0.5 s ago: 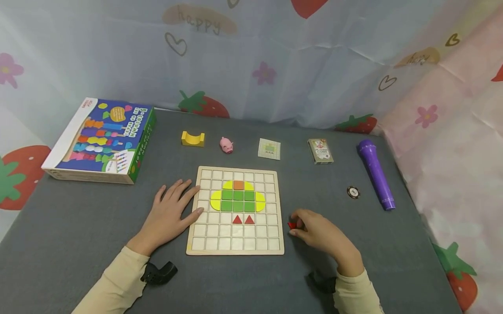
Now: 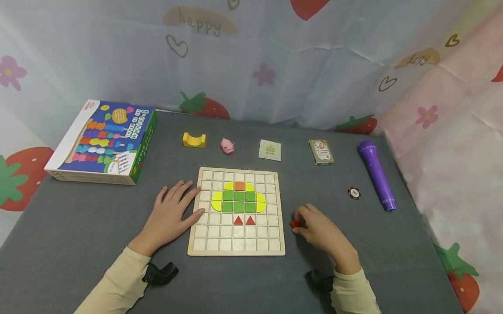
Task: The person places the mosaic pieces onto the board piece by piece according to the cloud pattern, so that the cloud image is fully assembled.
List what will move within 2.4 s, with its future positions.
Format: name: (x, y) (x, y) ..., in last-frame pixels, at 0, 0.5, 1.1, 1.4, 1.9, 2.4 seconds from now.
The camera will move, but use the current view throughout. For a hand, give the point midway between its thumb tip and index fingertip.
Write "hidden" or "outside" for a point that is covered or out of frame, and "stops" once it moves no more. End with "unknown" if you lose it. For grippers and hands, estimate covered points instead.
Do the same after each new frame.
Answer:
red triangle mosaic piece: (294, 225) (287, 220) (271, 209) (254, 216) (228, 220) (225, 223)
right hand: (289, 222) (283, 216) (264, 209) (248, 213) (226, 215) (223, 215)

